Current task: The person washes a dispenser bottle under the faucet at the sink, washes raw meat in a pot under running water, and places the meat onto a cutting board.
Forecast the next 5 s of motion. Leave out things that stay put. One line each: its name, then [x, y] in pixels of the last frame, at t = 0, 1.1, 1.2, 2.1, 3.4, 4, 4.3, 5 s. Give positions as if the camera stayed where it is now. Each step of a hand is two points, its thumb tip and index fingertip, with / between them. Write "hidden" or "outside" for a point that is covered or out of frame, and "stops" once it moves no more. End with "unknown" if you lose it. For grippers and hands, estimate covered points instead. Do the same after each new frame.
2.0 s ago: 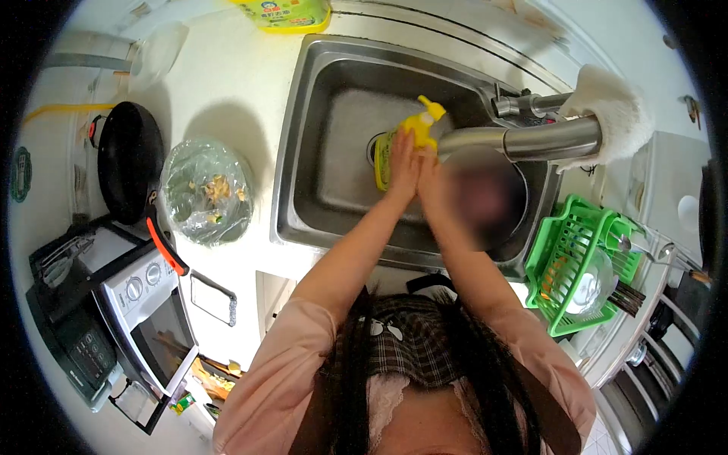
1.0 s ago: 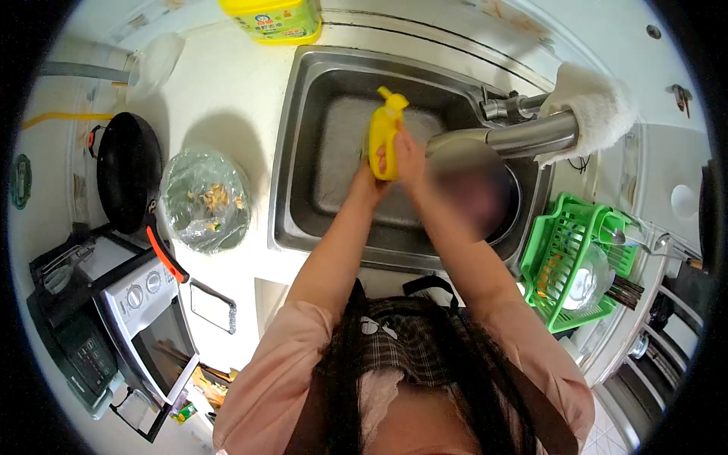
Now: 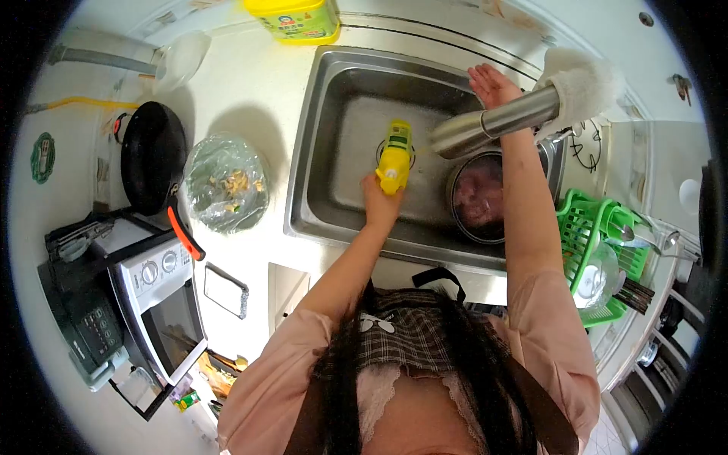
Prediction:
yellow pump dispenser bottle: [395, 158] [300, 117] [295, 105] [259, 79] stops
round black pot: [489, 198] [490, 203] [493, 204] [481, 193] [408, 177] stops
raw meat pieces: [480, 196] hidden hidden [484, 197] [407, 169] [411, 183] [409, 177] [416, 171]
left hand: [403, 189]/[379, 174] [262, 95]/[276, 88] [255, 84]/[268, 74] [335, 122]/[335, 116] [397, 161]/[397, 159] [397, 165]/[391, 166] [391, 162]/[395, 165] [411, 175]/[405, 160]
right hand: [491, 71]/[482, 65] [459, 219]/[458, 212] [484, 213]/[485, 204] [512, 218]/[526, 207] [415, 150]/[414, 149] [422, 157]/[427, 160] [408, 173]/[407, 162] [414, 167]/[411, 172]

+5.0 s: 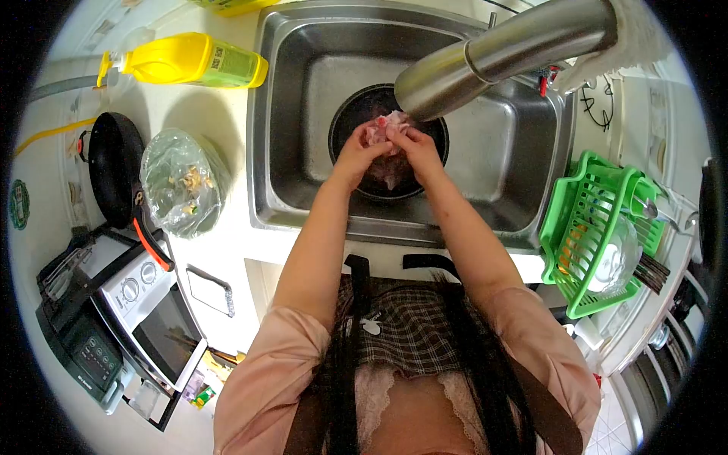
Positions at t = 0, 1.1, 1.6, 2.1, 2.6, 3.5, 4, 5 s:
left hand: [389, 141]/[381, 123] [386, 145]/[385, 135] [382, 131]/[383, 131] [388, 127]/[379, 125] [385, 132]/[384, 127] [374, 135]/[375, 135] [376, 127]/[375, 121] [384, 140]/[378, 139]
right hand: [393, 131]/[391, 137] [392, 140]/[391, 134] [388, 126]/[387, 126] [387, 144]/[390, 124] [393, 130]/[388, 132] [394, 132]/[393, 133] [380, 121]/[384, 124] [389, 133]/[388, 129]

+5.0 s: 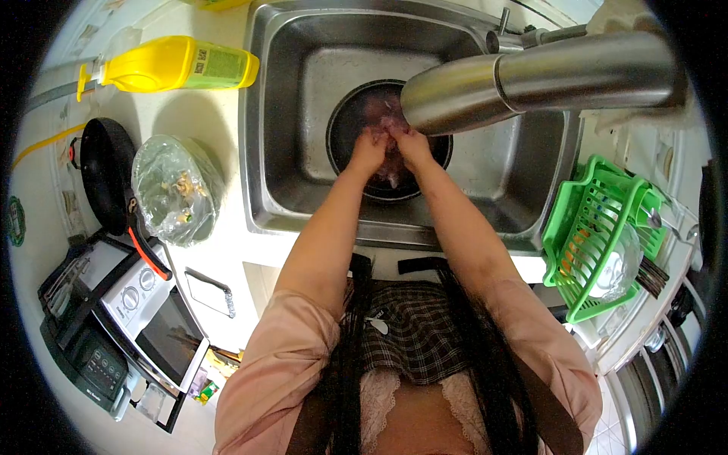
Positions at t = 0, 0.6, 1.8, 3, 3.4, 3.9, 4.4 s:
raw meat pieces: [389, 136] [387, 133] [386, 138] [388, 141] [389, 158] [388, 151] [386, 157]
left hand: [384, 136]/[378, 135] [381, 128]/[381, 126] [363, 111]/[371, 120] [384, 148]/[379, 147] [385, 145]/[391, 144] [386, 136]/[382, 131] [387, 143]/[390, 153]
right hand: [390, 128]/[388, 124] [389, 121]/[387, 117] [396, 125]/[398, 123] [393, 153]/[403, 142] [398, 132]/[392, 131] [387, 161]/[389, 132] [393, 147]/[387, 140]

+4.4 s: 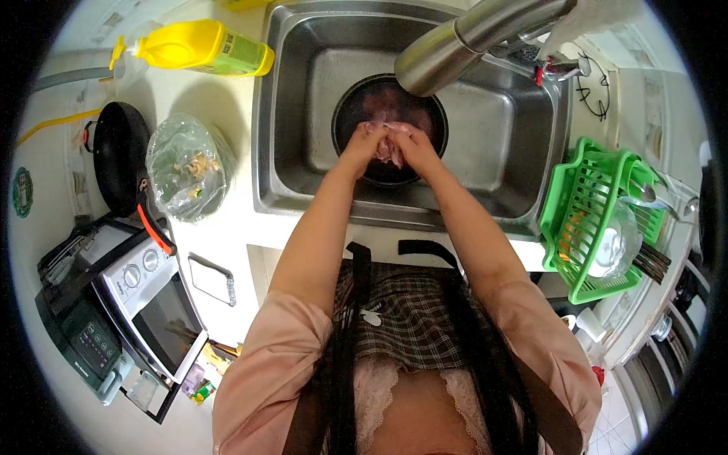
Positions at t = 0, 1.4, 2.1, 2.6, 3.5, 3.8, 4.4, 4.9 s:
raw meat pieces: [387, 143] [390, 123] [402, 120] [390, 128] [389, 117] [389, 119] stops
left hand: [387, 129]/[390, 138] [386, 132]/[384, 123] [373, 140]/[368, 131] [374, 123]/[378, 123] [402, 117]/[391, 106] [389, 121]/[379, 118] [378, 121]/[375, 122] [375, 119]/[367, 118]
right hand: [393, 134]/[388, 129] [397, 133]/[397, 115] [403, 117]/[405, 109] [383, 128]/[391, 113] [388, 134]/[393, 121] [386, 131]/[389, 120] [379, 131]/[378, 127] [384, 125]/[388, 121]

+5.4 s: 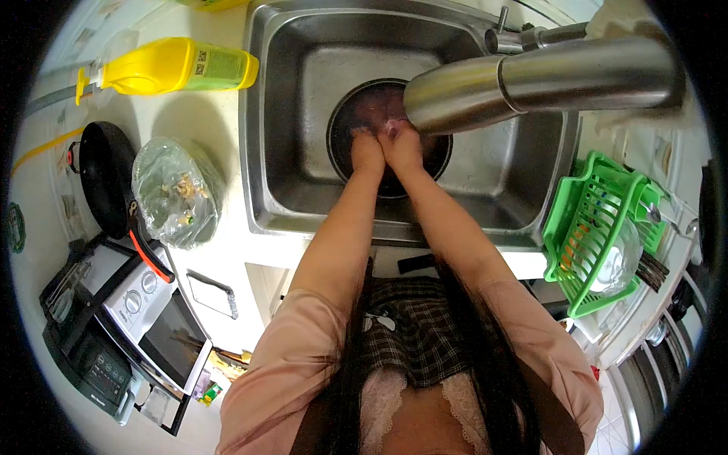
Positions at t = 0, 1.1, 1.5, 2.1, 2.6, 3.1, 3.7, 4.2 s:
raw meat pieces: [387, 129] [396, 139] [404, 155] [390, 182] [393, 146] [389, 142] [388, 136] [384, 136]
left hand: [371, 129]/[367, 131] [370, 148]/[373, 125] [371, 163]/[373, 147] [400, 206]/[379, 172] [396, 142]/[383, 133] [378, 128]/[373, 138] [371, 126]/[373, 134] [369, 122]/[379, 130]
right hand: [382, 134]/[392, 130] [421, 133]/[417, 127] [427, 154]/[418, 142] [407, 173]/[398, 163] [399, 127]/[390, 141] [385, 121]/[387, 128] [386, 112]/[386, 128] [382, 128]/[387, 131]

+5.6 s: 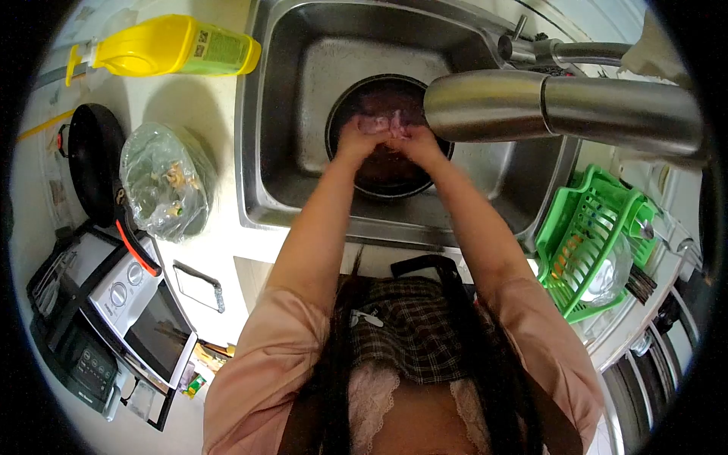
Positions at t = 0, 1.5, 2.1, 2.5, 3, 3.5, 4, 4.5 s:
raw meat pieces: [383, 126] [377, 142] [378, 142] [386, 148] [378, 157] [383, 158] [379, 162] [381, 157]
left hand: [394, 136]/[380, 124] [360, 125]/[371, 126] [382, 159]/[372, 132] [388, 169]/[382, 141] [380, 181]/[381, 158] [398, 170]/[382, 132] [363, 142]/[364, 155] [371, 167]/[372, 138]
right hand: [384, 144]/[386, 132] [385, 147]/[385, 120] [383, 146]/[388, 121] [381, 152]/[392, 124] [378, 176]/[385, 134] [387, 136]/[378, 146] [389, 134]/[372, 152] [393, 129]/[375, 163]

